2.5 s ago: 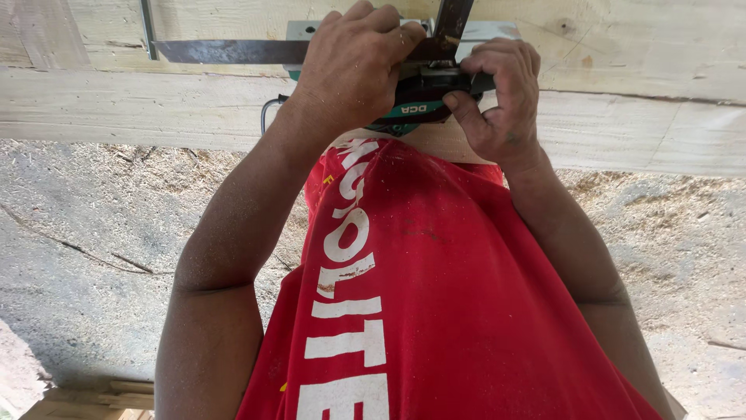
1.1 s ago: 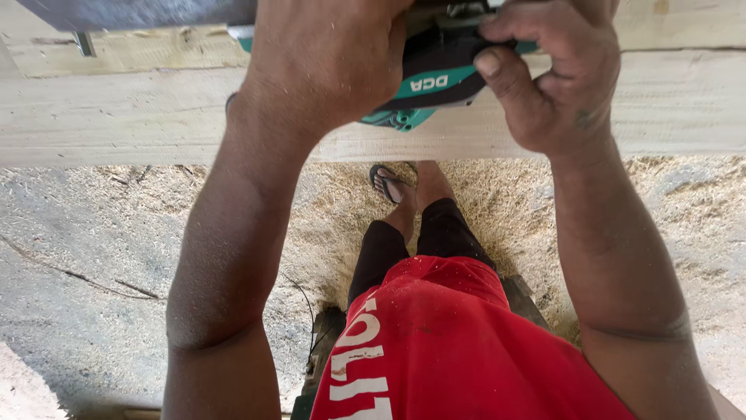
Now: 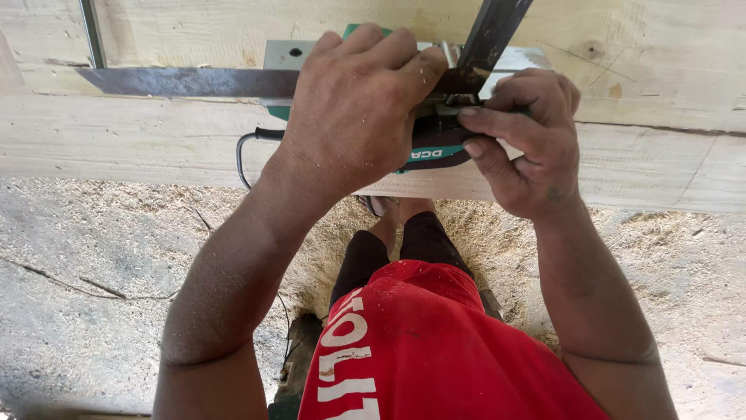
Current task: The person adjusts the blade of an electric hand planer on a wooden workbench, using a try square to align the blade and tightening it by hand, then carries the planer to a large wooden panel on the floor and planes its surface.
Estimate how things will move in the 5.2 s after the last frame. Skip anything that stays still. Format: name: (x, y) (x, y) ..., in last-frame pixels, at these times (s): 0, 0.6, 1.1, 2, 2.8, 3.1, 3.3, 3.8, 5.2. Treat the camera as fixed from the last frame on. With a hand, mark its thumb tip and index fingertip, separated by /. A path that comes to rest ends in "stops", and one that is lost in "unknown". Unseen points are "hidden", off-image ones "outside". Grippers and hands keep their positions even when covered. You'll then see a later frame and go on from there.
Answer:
green electric hand planer: (414, 99) (405, 74) (402, 67) (402, 81) (406, 71) (411, 77) (412, 77) (411, 68) (416, 68)
try square with dark handle: (379, 83) (368, 86) (354, 90) outside (413, 81) (394, 83) (391, 82) (393, 81) (375, 29)
left hand: (412, 91)/(428, 58) (1, 137)/outside outside outside (416, 56)/(424, 47) (424, 76)/(438, 50) (427, 80)/(433, 52) (426, 76)/(429, 50) outside
right hand: (462, 146)/(468, 118) (468, 131)/(472, 105) (467, 134)/(475, 103) (465, 116)/(473, 105) (456, 144)/(459, 118) (455, 143)/(459, 115) (457, 142)/(457, 114) (455, 135)/(457, 107) (469, 78)/(472, 70)

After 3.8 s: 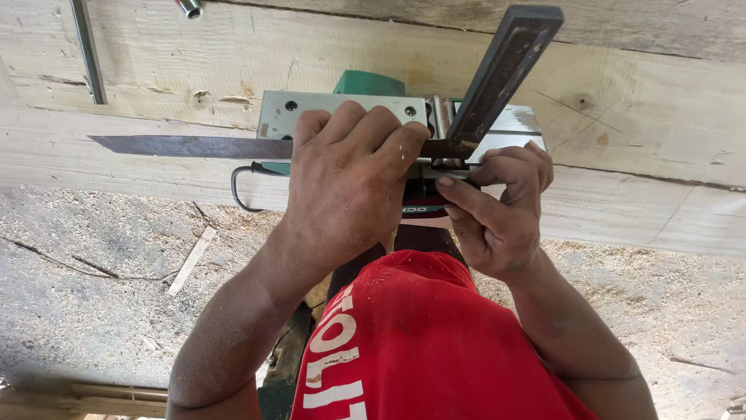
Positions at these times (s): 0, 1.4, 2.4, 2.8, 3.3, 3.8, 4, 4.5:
green electric hand planer: (402, 142) (407, 141) (389, 137) (403, 127) (420, 133) (439, 136) (441, 135) (420, 137)
try square with dark handle: (385, 148) (370, 106) (281, 25) (312, 52) stops
small chrome socket with red band: (188, 6) (188, 6) (188, 6) outside (417, 147) (425, 151) (430, 150) outside
left hand: (414, 156)/(418, 137) (386, 90)/(390, 67) (307, 0)/outside outside (437, 138)/(411, 137) (440, 155)/(417, 154) (437, 159)/(429, 152) (319, 19)/(317, 10)
right hand: (439, 206)/(442, 182) (455, 156)/(458, 151) (437, 200)/(442, 175) (430, 197)/(454, 179) (413, 208)/(442, 192) (413, 208)/(443, 191) (412, 208)/(444, 191) (419, 208)/(442, 189)

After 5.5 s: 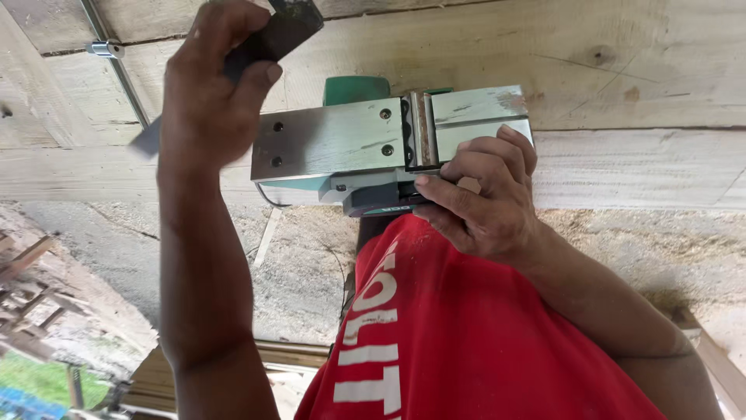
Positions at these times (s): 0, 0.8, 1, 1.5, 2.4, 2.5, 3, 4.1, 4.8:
try square with dark handle: (262, 49) (360, 163) (358, 163) (358, 162) (357, 161) (357, 162) (351, 163) (340, 162) (353, 162)
left hand: (280, 72)/(266, 35) (379, 164)/(391, 149) (386, 165)/(394, 148) (387, 163)/(392, 147) (385, 162)/(391, 149) (382, 163)/(390, 150) (371, 157)/(383, 149) (369, 164)/(373, 155) (379, 164)/(387, 152)

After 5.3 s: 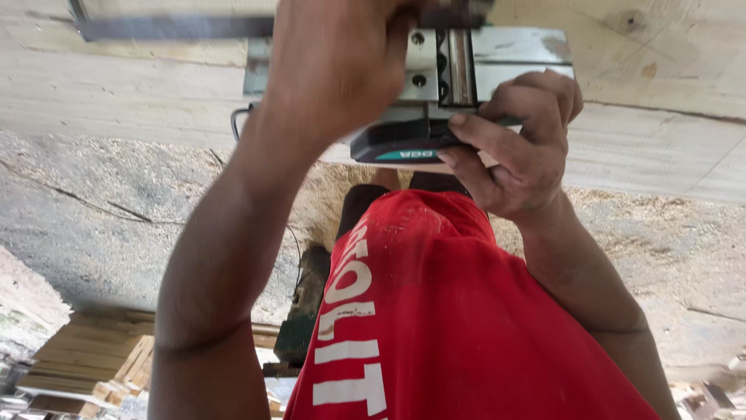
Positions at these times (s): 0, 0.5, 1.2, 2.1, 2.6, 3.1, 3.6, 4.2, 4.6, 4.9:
try square with dark handle: (390, 19) (386, 7) (385, 7) (270, 30) (271, 31) (271, 31) (272, 30) (391, 86) stops
left hand: (410, 20)/(419, 19) (408, 1)/outside (409, 3)/outside (402, 18)/(402, 20) (393, 32)/(396, 39) (393, 32)/(394, 42) (395, 26)/(398, 29) (419, 89)/(433, 74) (415, 88)/(430, 68) (414, 90)/(430, 62)

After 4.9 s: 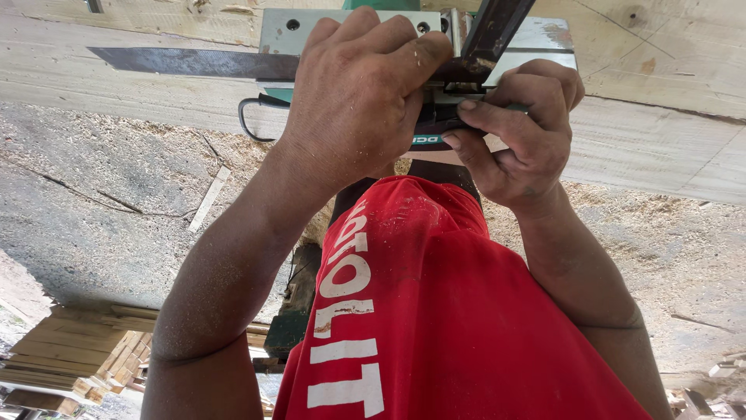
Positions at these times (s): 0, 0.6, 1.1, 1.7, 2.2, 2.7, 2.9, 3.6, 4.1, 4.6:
green electric hand planer: (420, 68) (422, 67) (415, 52) (393, 70) (386, 74) (388, 74) (387, 72) (390, 59) stops
try square with dark handle: (394, 70) (396, 59) outside outside stops
left hand: (422, 74)/(439, 46) (410, 44)/(427, 26) outside (334, 1)/outside (334, 7)/outside (338, 4)/outside (337, 1)/outside outside (458, 2)/(406, 1) (428, 22)/(433, 15)
right hand: (440, 138)/(465, 114) (438, 139)/(465, 115) (440, 131)/(441, 98) (367, 154)/(374, 120) (364, 156)/(353, 126) (365, 157)/(353, 130) (358, 153)/(353, 125) (425, 134)/(445, 111) (426, 137)/(447, 115) (420, 136)/(443, 114)

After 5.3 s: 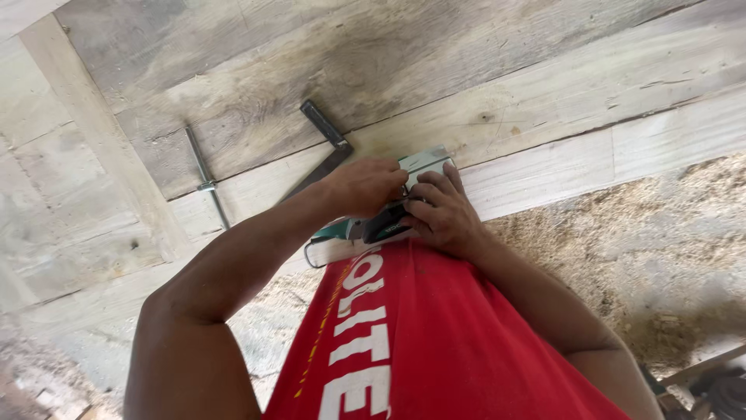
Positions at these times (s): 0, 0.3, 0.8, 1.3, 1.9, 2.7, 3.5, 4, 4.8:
green electric hand planer: (385, 208) (363, 191) (389, 167) (389, 177) (388, 191) (394, 174) (401, 164) stops
small chrome socket with red band: hidden hidden (116, 249) (239, 225) (437, 187) (420, 181) (420, 173) stops
left hand: (396, 196)/(399, 187) (411, 163)/(402, 143) (112, 236)/(100, 233) (141, 194)/(144, 189) (389, 158)/(388, 159) (400, 143)/(388, 147) (404, 144)/(393, 144) (407, 145)/(400, 143) (407, 146)/(402, 144)
right hand: (406, 226)/(411, 210) (413, 180)/(407, 146) (422, 134)/(418, 110) unknown

